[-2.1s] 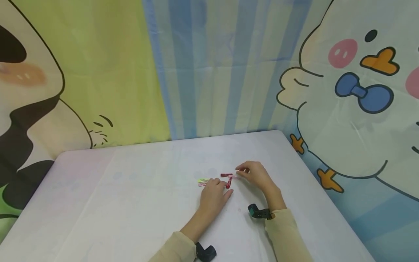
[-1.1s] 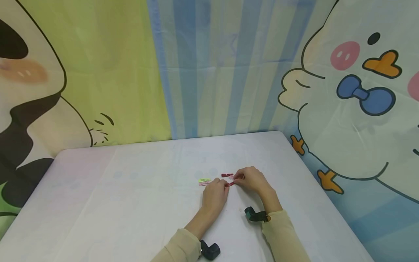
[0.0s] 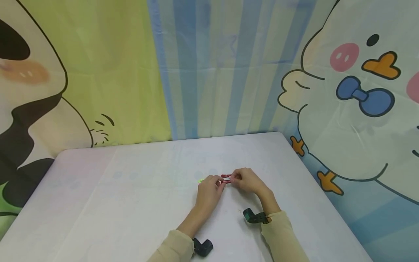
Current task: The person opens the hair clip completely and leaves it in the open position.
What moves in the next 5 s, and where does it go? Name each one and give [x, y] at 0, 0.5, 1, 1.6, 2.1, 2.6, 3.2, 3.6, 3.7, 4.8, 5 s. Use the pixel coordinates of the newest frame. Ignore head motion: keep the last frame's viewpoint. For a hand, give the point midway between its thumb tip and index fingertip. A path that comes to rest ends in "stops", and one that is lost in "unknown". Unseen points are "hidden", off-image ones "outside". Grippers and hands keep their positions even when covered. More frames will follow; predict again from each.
red snap hair clip: [225, 181] [215, 175] [206, 174] [207, 178] [210, 175] [209, 176] [208, 170] stops
left hand: [223, 183] [211, 176] [200, 173] [200, 178] [206, 177] [205, 178] [203, 172] stops
right hand: [230, 182] [219, 174] [209, 176] [210, 180] [214, 178] [211, 178] [211, 173] stops

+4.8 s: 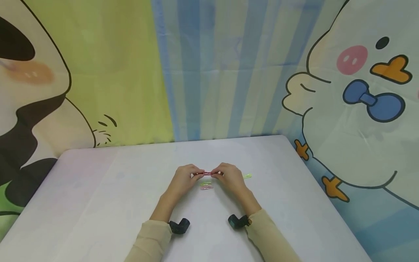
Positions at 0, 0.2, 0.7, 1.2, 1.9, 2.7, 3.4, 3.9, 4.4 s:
right hand: [210, 175] [210, 174] [210, 176] [210, 178] [210, 180] [209, 180] [210, 180] [210, 179] [222, 174]

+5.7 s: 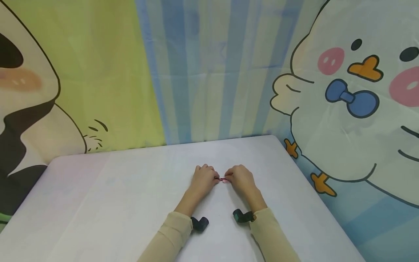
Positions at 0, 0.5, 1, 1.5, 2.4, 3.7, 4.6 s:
red snap hair clip: [222, 179] [220, 177] [215, 172] [207, 170] [200, 178] [202, 177] [200, 173]
left hand: [217, 180] [215, 178] [212, 173] [202, 170] [194, 180] [197, 179] [194, 174]
right hand: [224, 178] [223, 177] [218, 174] [209, 171] [204, 179] [204, 178] [203, 175]

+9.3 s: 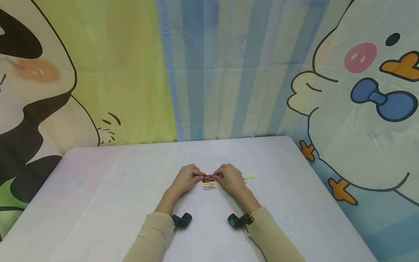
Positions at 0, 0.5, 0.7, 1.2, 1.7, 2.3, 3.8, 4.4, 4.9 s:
light pink snap hair clip: hidden hidden hidden [239, 182] [239, 182] [239, 182] [229, 177] [221, 172] [216, 172]
left hand: [202, 177] [202, 177] [202, 176] [208, 171] [227, 178] [231, 183] [224, 176] [216, 171] [210, 173]
right hand: [212, 177] [212, 177] [214, 175] [232, 171] [245, 177] [245, 184] [231, 179] [223, 175] [218, 174]

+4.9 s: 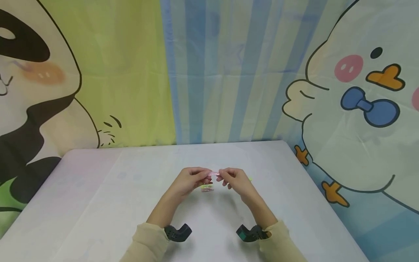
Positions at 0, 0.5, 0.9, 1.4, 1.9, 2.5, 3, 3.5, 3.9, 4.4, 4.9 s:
light pink snap hair clip: [215, 173] [212, 175] [208, 176] [208, 178] [209, 178] [210, 176] [212, 174] [211, 171] [212, 171] [210, 178] [210, 182]
left hand: [209, 174] [206, 174] [204, 176] [202, 178] [202, 178] [206, 178] [205, 175] [205, 172] [206, 173] [205, 181] [204, 184]
right hand: [217, 175] [214, 177] [212, 177] [210, 179] [210, 179] [212, 179] [213, 178] [214, 173] [215, 174] [213, 180] [214, 184]

